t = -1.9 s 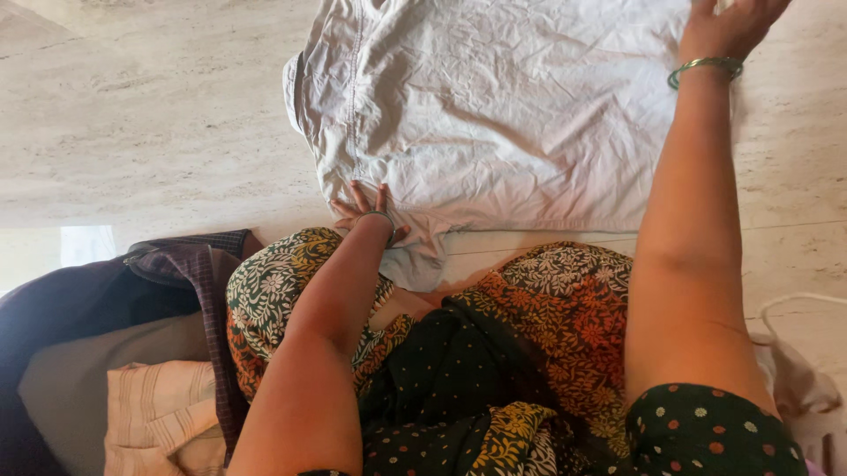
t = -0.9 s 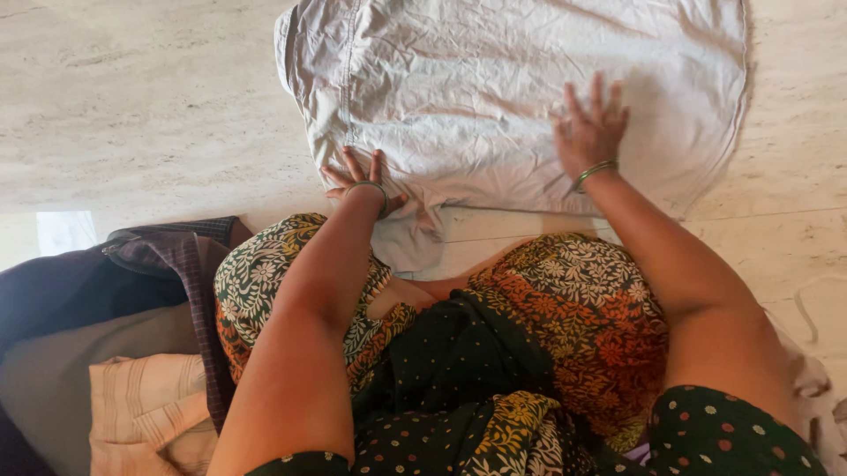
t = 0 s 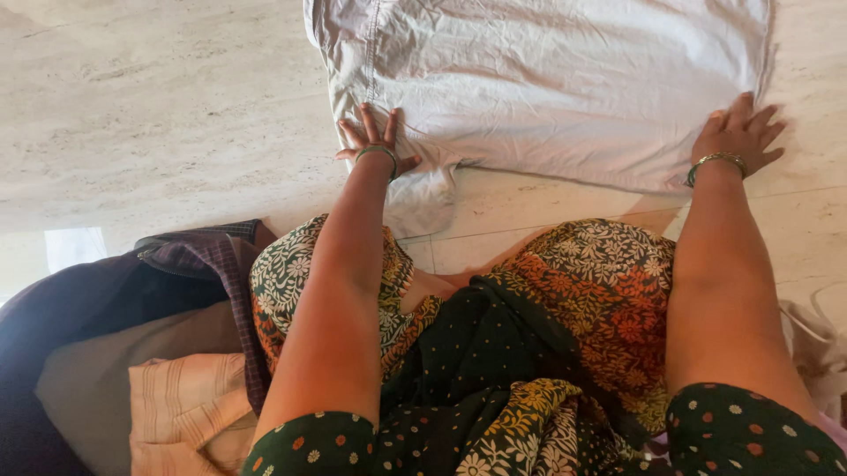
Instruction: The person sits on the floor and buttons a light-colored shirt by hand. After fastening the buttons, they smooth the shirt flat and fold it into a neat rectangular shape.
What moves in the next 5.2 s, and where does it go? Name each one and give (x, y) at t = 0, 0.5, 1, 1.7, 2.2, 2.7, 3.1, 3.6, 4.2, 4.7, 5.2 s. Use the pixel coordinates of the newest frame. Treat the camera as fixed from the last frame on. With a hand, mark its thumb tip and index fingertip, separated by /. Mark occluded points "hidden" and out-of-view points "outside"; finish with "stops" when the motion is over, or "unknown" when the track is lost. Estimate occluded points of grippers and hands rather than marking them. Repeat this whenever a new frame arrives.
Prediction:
light grey short-sleeved shirt: (540, 40) (534, 58) (541, 59) (530, 84) (526, 85) (533, 113) (542, 114) (546, 75) (555, 76) (553, 86) (546, 139)
left hand: (421, 165)/(394, 111) (478, 156)/(459, 119) (475, 165)/(452, 130) (400, 201)/(365, 190) (402, 200)/(401, 200) (384, 202)/(383, 182) (387, 166)/(392, 158) (366, 88)/(371, 81) (425, 90)/(406, 58) (449, 157)/(439, 123) (453, 209)/(440, 172)
right hand: (719, 113)/(749, 94) (517, 135)/(522, 105) (662, 124)/(691, 106) (650, 179)/(686, 161) (644, 191)/(661, 175) (697, 186)/(699, 186) (732, 170)/(730, 172) (742, 125)/(738, 129) (732, 101)/(767, 95) (651, 146)/(683, 126) (643, 179)/(662, 172)

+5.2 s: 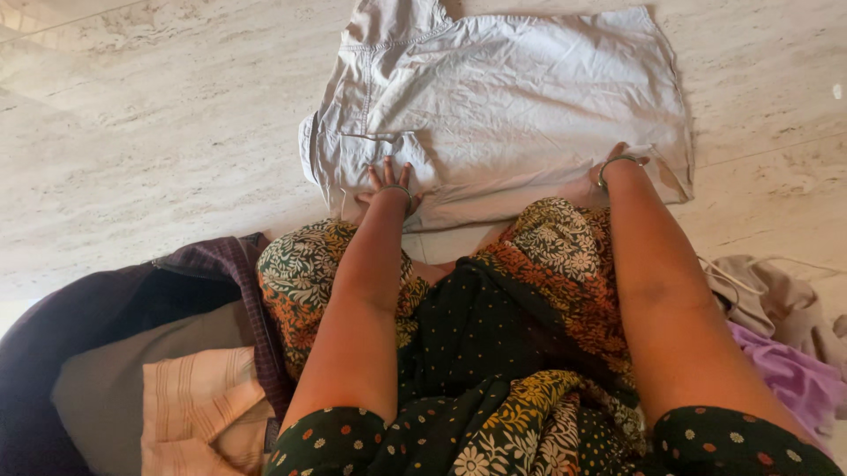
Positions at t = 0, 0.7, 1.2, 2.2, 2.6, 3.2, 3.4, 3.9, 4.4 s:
light grey short-sleeved shirt: (503, 122) (498, 127) (498, 127) (495, 120) (501, 133) (490, 134) (482, 133) (484, 127) (494, 132)
left hand: (423, 197)/(409, 164) (437, 175)/(418, 147) (442, 176)/(419, 146) (436, 172)/(412, 142) (440, 177)/(418, 148) (436, 179)/(415, 148) (436, 179)/(415, 147) (436, 171)/(416, 150) (440, 179)/(419, 155)
right hand: (599, 154)/(617, 147) (516, 147)/(517, 121) (565, 92)/(579, 63) (511, 39)/(520, 25) (429, 10)/outside outside outside (427, 126)/(409, 121) (426, 154)/(409, 128)

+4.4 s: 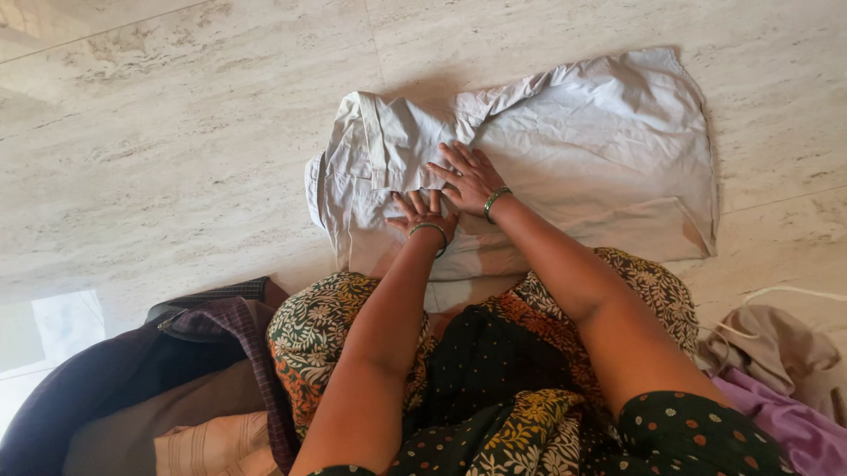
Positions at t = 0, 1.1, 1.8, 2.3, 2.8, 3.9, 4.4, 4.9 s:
light grey short-sleeved shirt: (516, 172) (515, 180) (514, 182) (513, 184) (493, 175) (493, 175) (507, 236) (496, 227)
left hand: (458, 215)/(437, 189) (439, 196)/(419, 166) (436, 194)/(415, 165) (441, 195)/(422, 165) (423, 187)/(402, 159) (456, 226)/(448, 192) (461, 178)/(448, 163) (449, 135)/(441, 130)
right hand: (445, 190)/(428, 164) (636, 97)/(642, 56) (705, 114)/(717, 95) (712, 100)/(729, 101) (614, 209)/(642, 176) (638, 210)/(652, 189) (656, 167)/(682, 152) (673, 147)/(682, 148)

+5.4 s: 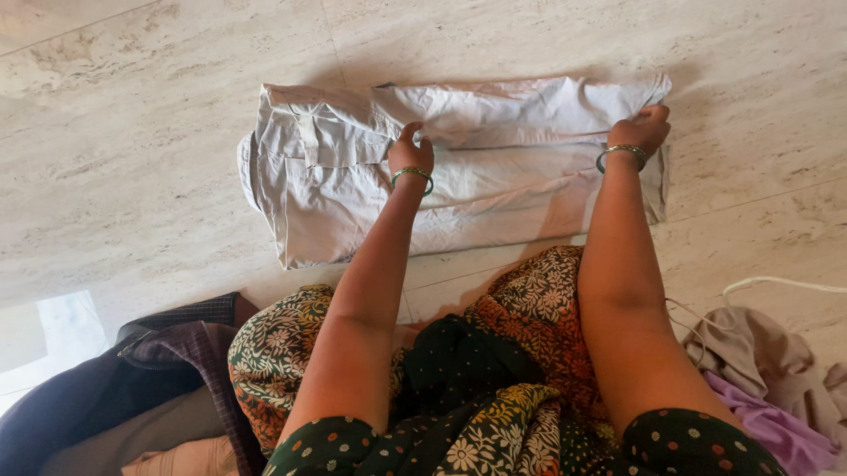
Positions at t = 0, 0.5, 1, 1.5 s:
light grey short-sleeved shirt: (461, 169) (456, 168) (483, 152) (483, 152)
left hand: (425, 141)/(419, 126) (464, 151)/(455, 116) (426, 137)/(419, 111) (380, 196)/(365, 188)
right hand: (633, 127)/(645, 112) (568, 108)/(593, 81) (635, 117)/(653, 101) (641, 154)/(648, 152)

